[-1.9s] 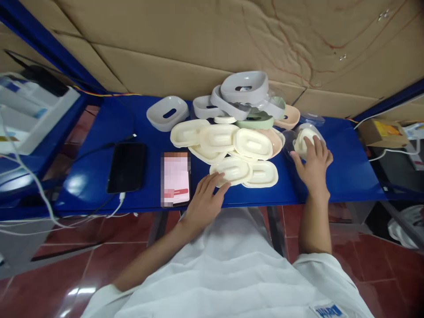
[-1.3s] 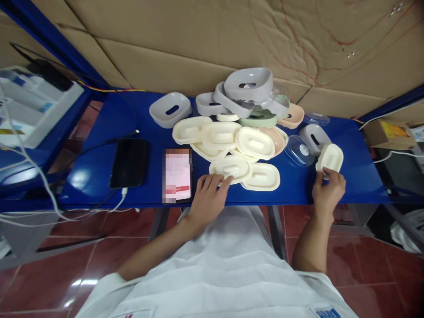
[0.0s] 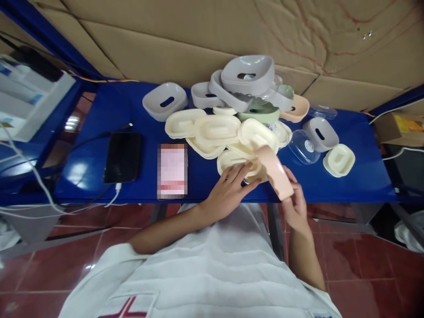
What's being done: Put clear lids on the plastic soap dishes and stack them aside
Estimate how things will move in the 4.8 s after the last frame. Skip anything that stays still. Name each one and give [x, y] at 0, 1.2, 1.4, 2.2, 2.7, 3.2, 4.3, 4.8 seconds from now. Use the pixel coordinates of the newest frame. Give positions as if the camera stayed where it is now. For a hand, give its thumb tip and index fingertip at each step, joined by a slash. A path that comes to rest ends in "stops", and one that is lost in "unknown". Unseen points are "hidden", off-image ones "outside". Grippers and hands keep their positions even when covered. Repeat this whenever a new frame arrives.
peach soap dish: [274, 172] [212, 178] [215, 178] [218, 180] [227, 178] [226, 180] [217, 190] [308, 160]
cream oval base tray: [237, 163] [197, 196] [194, 179] hidden hidden hidden hidden hidden
clear plastic lid: hidden hidden hidden hidden [274, 88] [317, 70] [217, 188] [316, 159]
left hand: [240, 186]/[260, 179] [209, 199]/[216, 190] [211, 200]/[216, 191] [212, 198]/[219, 189] [226, 194]/[226, 186] [224, 194]/[226, 188] [212, 201]/[217, 191] [232, 209]/[243, 200]
right hand: [284, 197]/[279, 182] [240, 191]/[226, 183] [236, 193]/[226, 183] [238, 195]/[227, 185] [260, 106]/[279, 66] [305, 99]/[339, 63] [234, 203]/[232, 184] [299, 184]/[334, 168]

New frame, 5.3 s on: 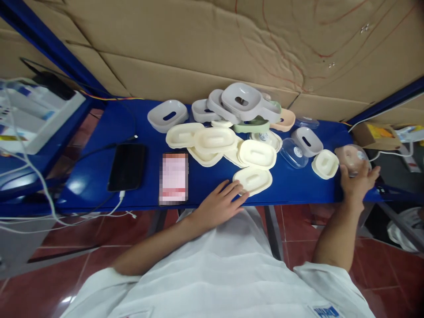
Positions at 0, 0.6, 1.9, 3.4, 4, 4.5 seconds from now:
peach soap dish: [351, 160] [344, 161] [344, 161] [344, 161] [345, 156] [324, 130]
grey soap dish: [307, 141] [307, 141] [223, 186] [229, 188] stops
cream oval base tray: [252, 180] [230, 184] hidden hidden hidden hidden
clear plastic lid: [355, 157] [348, 159] [348, 159] [348, 159] [349, 154] [327, 127]
clear plastic lid: [294, 153] [294, 153] [294, 153] [231, 186] stops
left hand: [242, 208]/[247, 195] [220, 200]/[224, 196] [210, 204]/[218, 200] [223, 204]/[219, 178] stops
right hand: [338, 166]/[362, 158] [301, 163]/[299, 153] [242, 198]/[233, 188] [239, 205]/[228, 194] [339, 159]/[343, 151] [328, 132]/[325, 132]

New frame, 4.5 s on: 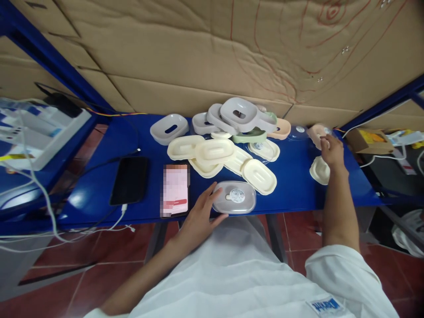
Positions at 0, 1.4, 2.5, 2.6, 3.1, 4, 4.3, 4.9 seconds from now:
grey soap dish: [233, 198] [339, 160] stops
grey soap dish: [238, 113] [238, 113] [241, 113] [243, 111] [221, 192] [232, 194] [231, 193] [226, 193]
cream oval base tray: [320, 170] [320, 170] [224, 193] [224, 193] hidden hidden hidden hidden
clear plastic lid: [235, 196] [342, 157] stops
clear plastic lid: [262, 148] [262, 148] [262, 148] [262, 148] [262, 148] [261, 149] [286, 153] [227, 190]
left hand: [225, 213]/[222, 189] [227, 211]/[233, 202] [217, 210]/[231, 206] [215, 210]/[229, 204] [211, 206]/[222, 198] [223, 208]/[231, 201] [223, 209]/[230, 199] [224, 208]/[221, 185]
right hand: [324, 138]/[321, 138] [320, 169]/[326, 165] [244, 128]/[242, 118] [247, 137]/[245, 124] [238, 208]/[228, 200] [257, 157]/[263, 142] [280, 162]/[284, 145] [237, 212]/[234, 192]

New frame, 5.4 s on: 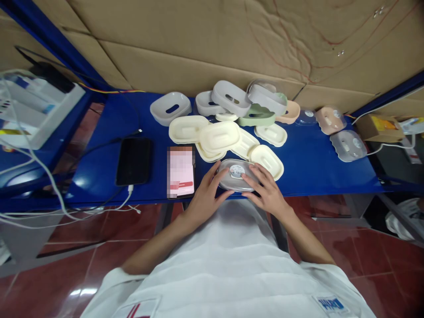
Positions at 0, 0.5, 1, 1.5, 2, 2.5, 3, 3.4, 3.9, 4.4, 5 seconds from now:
peach soap dish: [289, 111] [289, 111] [289, 111] [289, 111] [289, 111] [289, 111] [301, 116] [250, 172] [243, 176] stops
grey soap dish: [237, 175] [238, 175] [316, 131] [340, 112] stops
cream oval base tray: [267, 162] [267, 162] [267, 162] [267, 162] [267, 162] [245, 182] [243, 179] [243, 190] hidden hidden hidden
clear plastic lid: [237, 172] [238, 173] [323, 128] [343, 108] [346, 109] stops
clear plastic lid: [307, 117] [307, 117] [307, 117] [307, 117] [307, 117] [307, 117] [307, 117] [307, 117] [307, 117] [284, 139] [247, 176]
left hand: [232, 191]/[229, 168] [232, 190]/[230, 168] [229, 191]/[234, 175] [230, 191]/[237, 183] [231, 191]/[238, 182] [236, 197]/[242, 191] [232, 194]/[238, 188] [232, 192]/[240, 176] [233, 192]/[240, 183] [233, 192]/[240, 183] [237, 193]/[234, 166]
right hand: [243, 194]/[242, 175] [242, 192]/[242, 173] [306, 153]/[332, 135] [331, 119]/[354, 108] [280, 149]/[279, 141] [276, 151]/[268, 142] [304, 126]/[301, 123] [263, 189]/[258, 182] [256, 193]/[252, 183] unknown

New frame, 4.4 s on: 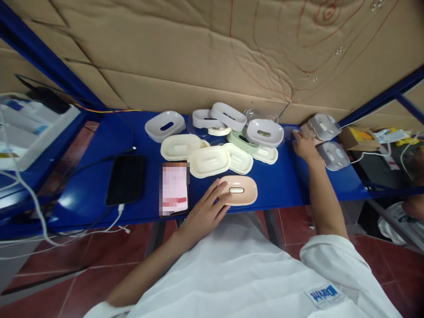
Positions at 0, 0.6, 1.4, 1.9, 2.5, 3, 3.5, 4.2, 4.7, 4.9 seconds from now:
peach soap dish: [237, 190] [236, 192] [303, 161] [342, 148] stops
grey soap dish: [265, 133] [265, 133] [265, 133] [265, 133] [274, 137] [235, 191] stops
cream oval base tray: [239, 159] [239, 159] [239, 159] [239, 159] [239, 159] [237, 156] [238, 199] hidden hidden hidden
clear plastic lid: [273, 153] [240, 189] [307, 161] [344, 146] stops
clear plastic lid: [260, 116] [260, 116] [260, 116] [260, 116] [260, 116] [260, 116] [260, 116] [260, 116] [294, 135] [286, 170]
left hand: [227, 205]/[234, 196] [231, 207]/[227, 180] [226, 204]/[228, 182] [226, 204]/[231, 191] [224, 205]/[230, 192] [228, 207]/[233, 199] [227, 203]/[232, 193] stops

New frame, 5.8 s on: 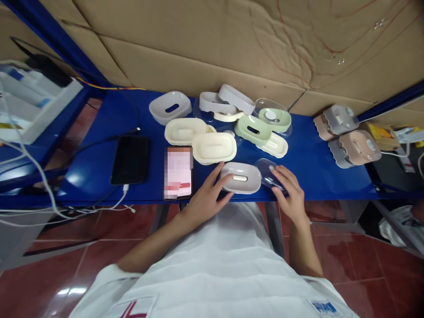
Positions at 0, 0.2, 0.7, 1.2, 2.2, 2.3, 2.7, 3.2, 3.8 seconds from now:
grey soap dish: [240, 178] [239, 178] [245, 180] [308, 134] [311, 124] stops
green soap dish: [253, 130] [253, 130] [253, 130] [253, 130] [253, 130] [253, 130] [253, 130] [257, 131] [274, 166]
cream oval base tray: [274, 145] [274, 145] [274, 145] [274, 145] [274, 145] [274, 145] [267, 162] [268, 163] [262, 175]
clear plastic lid: [270, 174] [242, 175] [247, 178] [309, 132] [312, 121] stops
clear plastic lid: [270, 112] [270, 112] [270, 112] [270, 112] [248, 176] [246, 178] [243, 181] [235, 173] [234, 160]
left hand: [230, 192]/[234, 175] [232, 193]/[230, 167] [232, 194]/[232, 170] [230, 192]/[234, 177] [232, 197]/[244, 187] [233, 197]/[242, 185] [232, 196]/[237, 187] [228, 188]/[231, 180] [228, 188]/[239, 173]
right hand: [270, 188]/[270, 172] [247, 195]/[241, 179] [248, 198]/[243, 183] [305, 143]/[313, 130] [269, 164]/[262, 167] [271, 160]/[266, 157] [272, 185]/[268, 172] [264, 144]/[261, 139] [274, 185]/[270, 172]

